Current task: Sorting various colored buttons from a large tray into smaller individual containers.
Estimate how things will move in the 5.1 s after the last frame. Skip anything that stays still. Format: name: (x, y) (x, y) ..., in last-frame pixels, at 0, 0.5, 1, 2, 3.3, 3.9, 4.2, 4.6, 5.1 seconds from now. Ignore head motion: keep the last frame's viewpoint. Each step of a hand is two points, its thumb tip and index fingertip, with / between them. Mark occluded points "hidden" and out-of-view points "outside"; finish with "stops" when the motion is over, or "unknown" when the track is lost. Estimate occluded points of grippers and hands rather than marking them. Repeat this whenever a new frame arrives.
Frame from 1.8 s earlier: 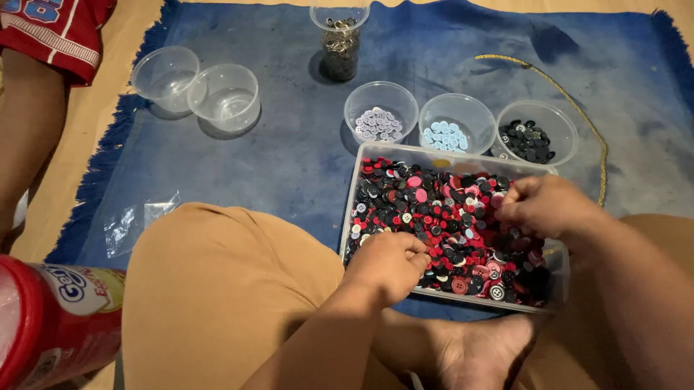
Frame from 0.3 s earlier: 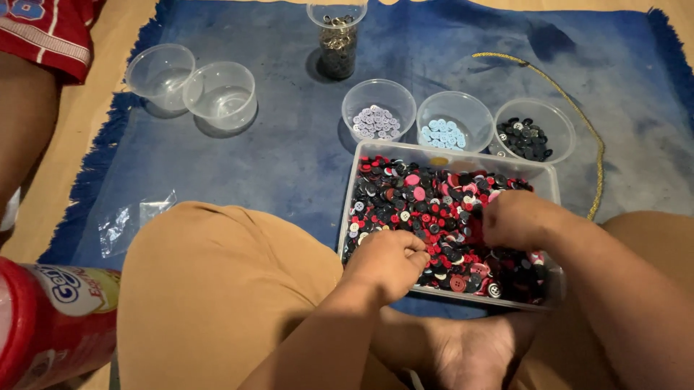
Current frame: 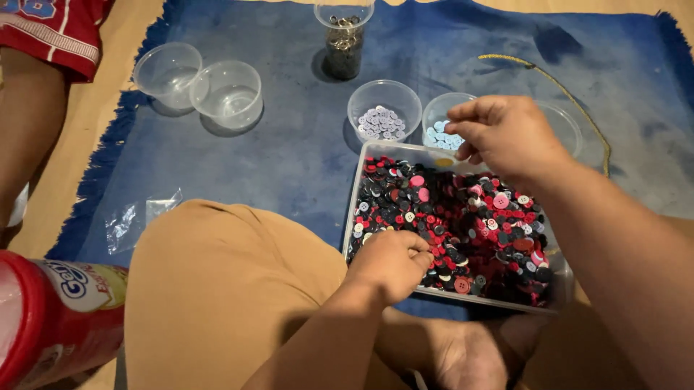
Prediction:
right hand: (462, 129)/(451, 119) (522, 216)/(518, 218) (493, 241)/(495, 244) (496, 170)/(495, 164) (484, 230)/(479, 223) (483, 235)/(475, 235) (473, 232)/(464, 233) (469, 243)/(466, 238) (464, 234)/(460, 232)

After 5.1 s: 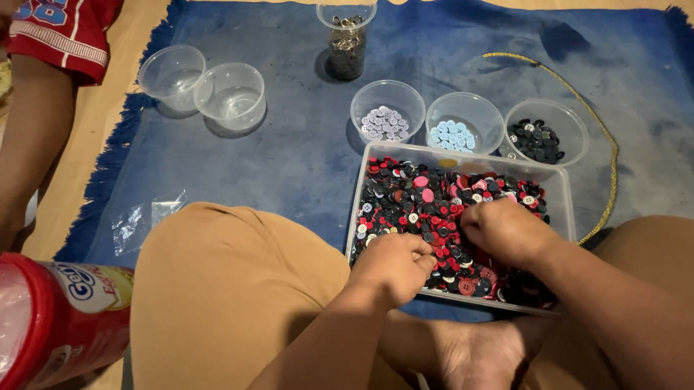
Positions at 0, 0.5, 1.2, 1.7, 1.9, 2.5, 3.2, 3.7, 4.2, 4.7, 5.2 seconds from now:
light blue button: hidden (479, 244) (441, 185) hidden hidden hidden hidden hidden hidden hidden hidden
right hand: (469, 234)/(465, 232) (492, 248)/(489, 252) (449, 173)/(442, 177) (495, 219)/(474, 193) (455, 269)/(428, 222) (492, 189)/(478, 173) (507, 206)/(503, 203) (507, 175)/(500, 172) (486, 212)/(482, 205) (497, 205)/(489, 199) (488, 200)/(485, 194)

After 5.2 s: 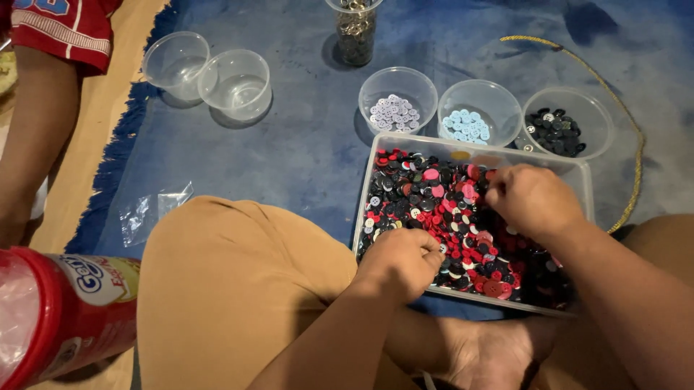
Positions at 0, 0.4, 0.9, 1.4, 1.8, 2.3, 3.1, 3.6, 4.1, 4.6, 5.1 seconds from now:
left hand: (431, 260)/(435, 258) (434, 258)/(436, 258) (433, 256)/(436, 255) (435, 258)/(437, 257) (432, 260)/(436, 259) (434, 260)/(435, 257) (436, 260)/(437, 258) (433, 258)/(436, 255) (434, 255)/(438, 255) (419, 242)/(419, 243) (420, 264)/(426, 254)
right hand: (499, 195)/(496, 188) (484, 191)/(481, 200) (465, 181)/(456, 177) (498, 150)/(491, 142) (512, 205)/(505, 201) (491, 209)/(486, 206) (471, 208)/(471, 201) (474, 202)/(477, 203) (464, 196)/(459, 192) (434, 245)/(416, 228) (500, 228)/(482, 211)

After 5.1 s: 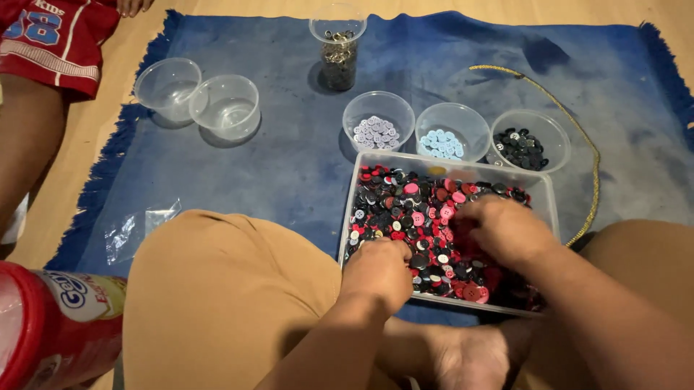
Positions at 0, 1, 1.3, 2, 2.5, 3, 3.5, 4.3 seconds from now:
right hand: (476, 236)/(459, 221) (480, 233)/(473, 231) (460, 239)/(454, 233) (537, 153)/(532, 151) (438, 252)/(433, 249) (461, 226)/(455, 226) (522, 171)/(515, 169) (548, 162)/(557, 144)

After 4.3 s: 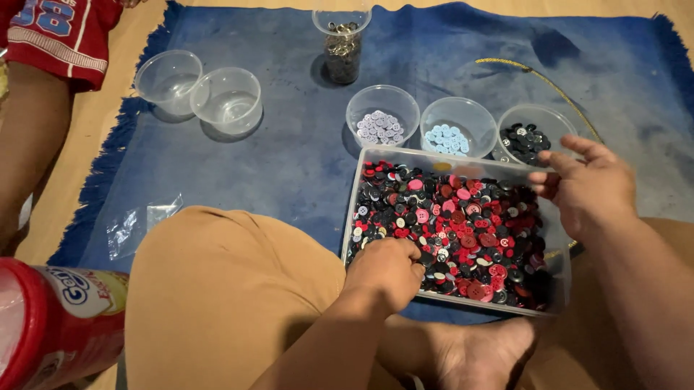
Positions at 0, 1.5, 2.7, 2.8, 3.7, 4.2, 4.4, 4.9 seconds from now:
left hand: (414, 269)/(414, 261) (437, 274)/(436, 267) (427, 274)/(419, 264) (427, 275)/(419, 267) (429, 273)/(430, 266) (428, 275)/(420, 270) stops
right hand: (558, 158)/(569, 139) (458, 248)/(454, 243) (529, 159)/(527, 153) (545, 148)/(542, 142) (550, 127)/(549, 120) (438, 250)/(429, 238) (451, 243)/(446, 237) (464, 266)/(451, 259)

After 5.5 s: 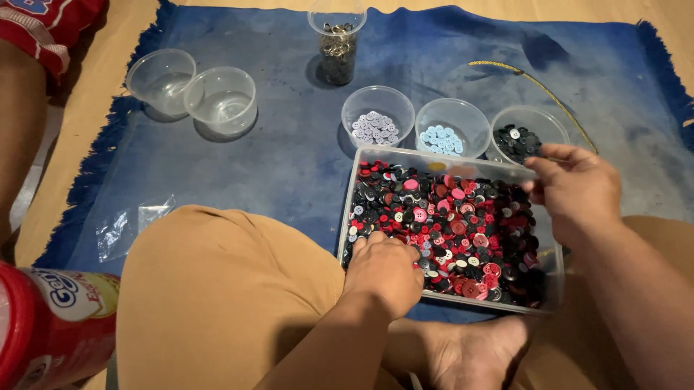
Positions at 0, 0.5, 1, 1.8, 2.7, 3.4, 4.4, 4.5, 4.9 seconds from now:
black button: hidden hidden hidden hidden hidden hidden hidden (458, 213) (540, 123)
right hand: (538, 161)/(548, 150) (448, 259)/(443, 249) (455, 239)/(450, 238) (548, 155)/(554, 141) (507, 200)/(501, 197) (462, 243)/(462, 243) (464, 227)/(461, 220) (465, 222)/(464, 223) (541, 156)/(536, 160)

